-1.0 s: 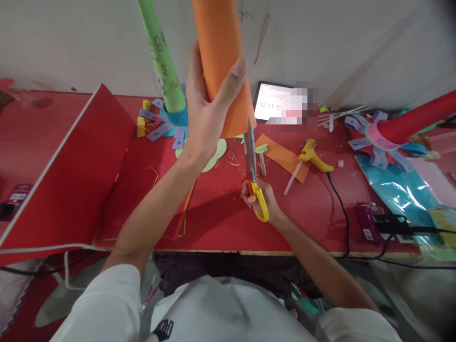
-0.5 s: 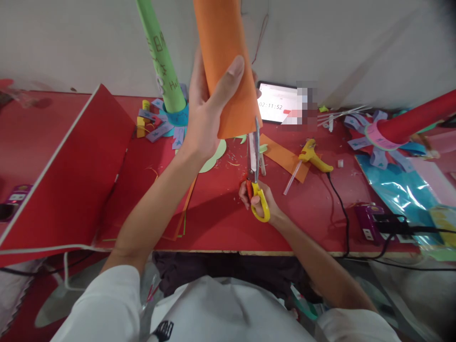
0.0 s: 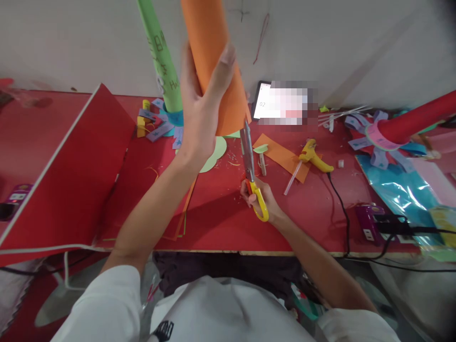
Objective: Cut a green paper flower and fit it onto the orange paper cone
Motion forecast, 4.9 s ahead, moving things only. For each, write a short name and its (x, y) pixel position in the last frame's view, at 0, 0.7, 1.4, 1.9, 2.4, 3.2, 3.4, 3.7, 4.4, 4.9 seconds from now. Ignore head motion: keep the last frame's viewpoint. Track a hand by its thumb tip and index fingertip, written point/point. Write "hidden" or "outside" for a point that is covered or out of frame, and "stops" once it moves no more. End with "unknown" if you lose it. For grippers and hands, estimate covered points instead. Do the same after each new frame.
orange paper cone: (214, 59) (216, 61) (217, 63) (210, 63) (209, 66) (208, 69) stops

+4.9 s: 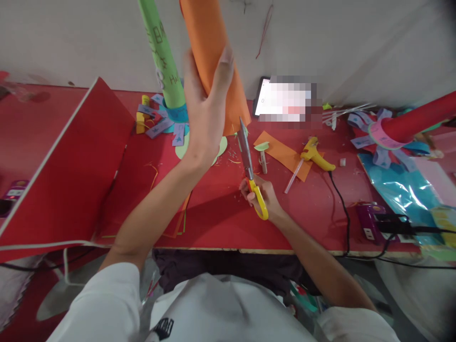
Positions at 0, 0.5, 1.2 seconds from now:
left hand: (227, 44)/(226, 61) (225, 47)/(226, 62) (218, 51)/(220, 53)
right hand: (248, 196)/(241, 190) (244, 196)/(246, 195) (239, 193)/(246, 195)

